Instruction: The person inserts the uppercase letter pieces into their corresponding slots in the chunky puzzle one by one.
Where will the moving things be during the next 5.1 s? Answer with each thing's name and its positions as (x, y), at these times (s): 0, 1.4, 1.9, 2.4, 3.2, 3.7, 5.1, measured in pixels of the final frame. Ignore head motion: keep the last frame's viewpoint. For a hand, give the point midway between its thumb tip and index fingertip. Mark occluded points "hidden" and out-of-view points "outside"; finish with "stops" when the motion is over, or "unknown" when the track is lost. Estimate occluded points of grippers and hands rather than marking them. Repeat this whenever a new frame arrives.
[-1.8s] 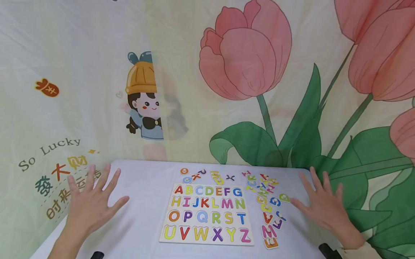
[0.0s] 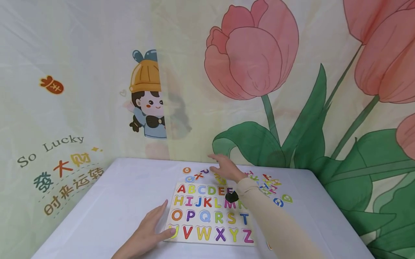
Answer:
orange letter O piece: (187, 170) (187, 170) (188, 171) (189, 172) (188, 185) (182, 206) (175, 214)
left hand: (170, 216) (172, 227) stops
right hand: (207, 162) (186, 170) (186, 173) (188, 172) (186, 185) (182, 207) (174, 214)

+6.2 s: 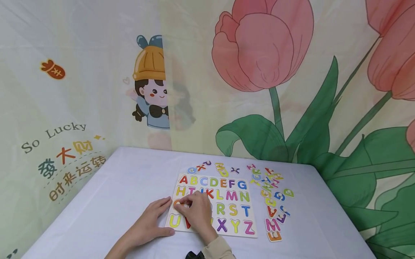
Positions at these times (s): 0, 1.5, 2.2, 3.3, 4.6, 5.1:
light blue letter Q piece: (192, 170) (192, 170) (192, 171) (205, 179) (205, 207) (205, 207)
right hand: (175, 205) (195, 170) (190, 171) (204, 179) (203, 208) (203, 208)

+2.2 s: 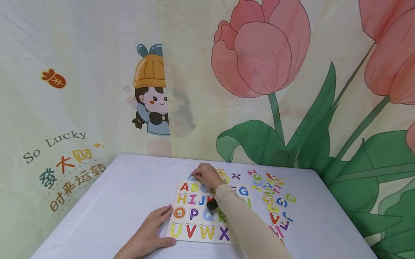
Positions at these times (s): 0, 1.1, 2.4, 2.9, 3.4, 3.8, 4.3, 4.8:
light blue letter Q piece: (193, 177) (207, 186) (207, 214) stops
right hand: (191, 177) (205, 185) (205, 215) (204, 215) (204, 216) (207, 202) (202, 174) (200, 174)

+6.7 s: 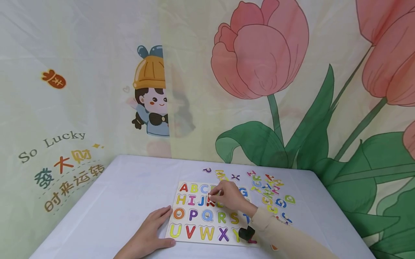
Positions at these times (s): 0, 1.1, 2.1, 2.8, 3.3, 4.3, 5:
purple letter P piece: (207, 170) (207, 170) (207, 170) (208, 169) (207, 170) (199, 189) (193, 213)
right hand: (208, 198) (206, 202) (207, 177) (207, 171) (206, 171) (197, 189) (192, 211)

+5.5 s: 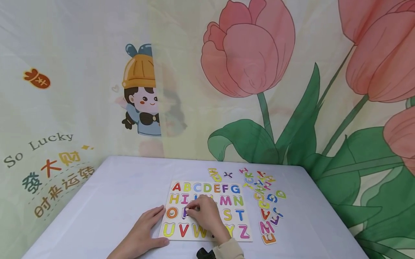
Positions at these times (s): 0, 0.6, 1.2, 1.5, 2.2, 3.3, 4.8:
yellow letter W piece: (213, 172) (213, 172) (213, 172) (213, 172) (213, 172) (213, 171) (215, 182)
right hand: (184, 211) (183, 212) (182, 212) (184, 210) (204, 193) (213, 170) (214, 182)

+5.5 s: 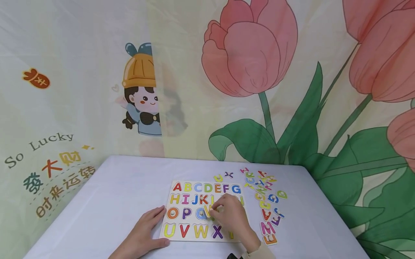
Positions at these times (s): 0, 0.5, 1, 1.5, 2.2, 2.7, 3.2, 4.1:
yellow letter W piece: (209, 211) (202, 227) (199, 230) stops
right hand: (208, 213) (200, 228) (197, 233) (196, 234) (211, 209) (221, 180) (218, 179) (217, 178)

